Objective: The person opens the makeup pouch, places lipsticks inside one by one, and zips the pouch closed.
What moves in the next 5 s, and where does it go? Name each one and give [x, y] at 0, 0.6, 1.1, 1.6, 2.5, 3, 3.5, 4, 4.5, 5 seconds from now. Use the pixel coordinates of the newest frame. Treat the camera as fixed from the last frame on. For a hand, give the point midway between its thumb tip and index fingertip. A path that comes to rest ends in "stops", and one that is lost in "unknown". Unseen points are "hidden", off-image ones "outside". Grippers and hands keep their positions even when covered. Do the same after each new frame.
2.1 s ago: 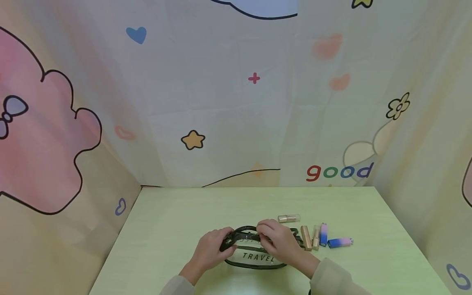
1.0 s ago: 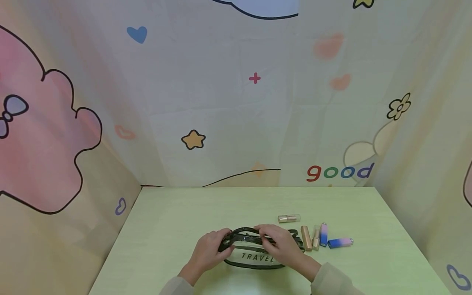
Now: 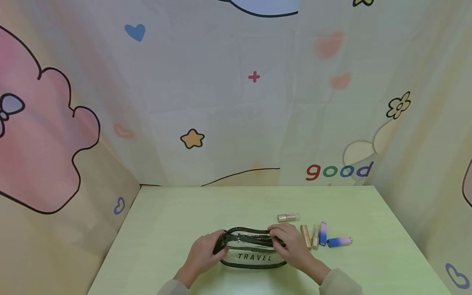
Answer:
clear TRAVEL makeup pouch with black trim: [253, 248] [252, 249] [252, 249] [252, 252] [252, 251] [253, 246] [251, 236] stops
left hand: [230, 234] [227, 234] [225, 234] [236, 230] [246, 233] [244, 226] [244, 219] [250, 218] stops
right hand: [271, 231] [273, 230] [277, 230] [273, 230] [269, 226] [269, 219] [267, 212] [265, 211] [269, 213] [276, 213]

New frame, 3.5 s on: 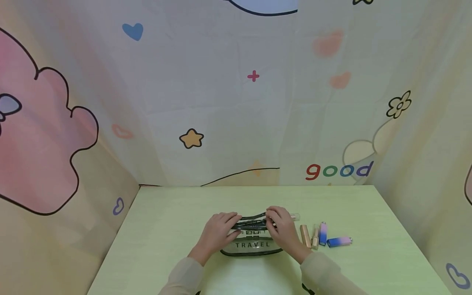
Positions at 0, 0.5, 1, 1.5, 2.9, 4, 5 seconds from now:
right hand: [267, 212] [265, 211] [268, 213] [276, 214] [284, 216] [287, 219] [289, 217]

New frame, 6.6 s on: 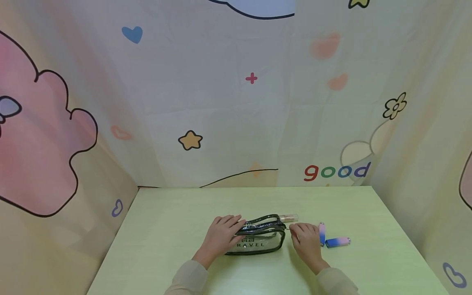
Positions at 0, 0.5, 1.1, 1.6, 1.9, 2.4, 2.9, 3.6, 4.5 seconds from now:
right hand: [290, 223] [288, 225] [285, 227] [285, 227] [285, 228] [287, 226] [293, 215] [276, 214] [267, 220]

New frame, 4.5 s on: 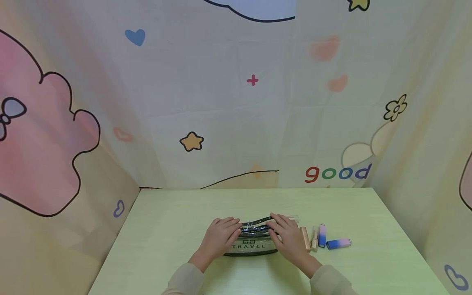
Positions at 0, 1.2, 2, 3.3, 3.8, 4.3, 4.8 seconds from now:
right hand: [268, 221] [269, 223] [269, 221] [268, 221] [268, 222] [280, 217] [295, 219]

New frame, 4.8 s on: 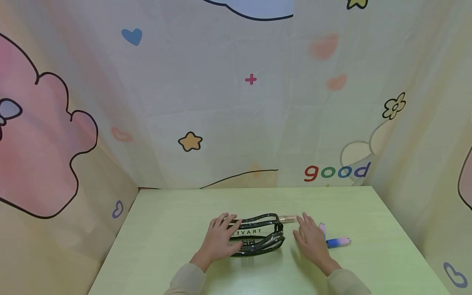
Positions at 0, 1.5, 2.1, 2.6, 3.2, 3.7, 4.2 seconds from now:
right hand: [294, 218] [286, 217] [273, 223] [288, 221] [303, 226] stops

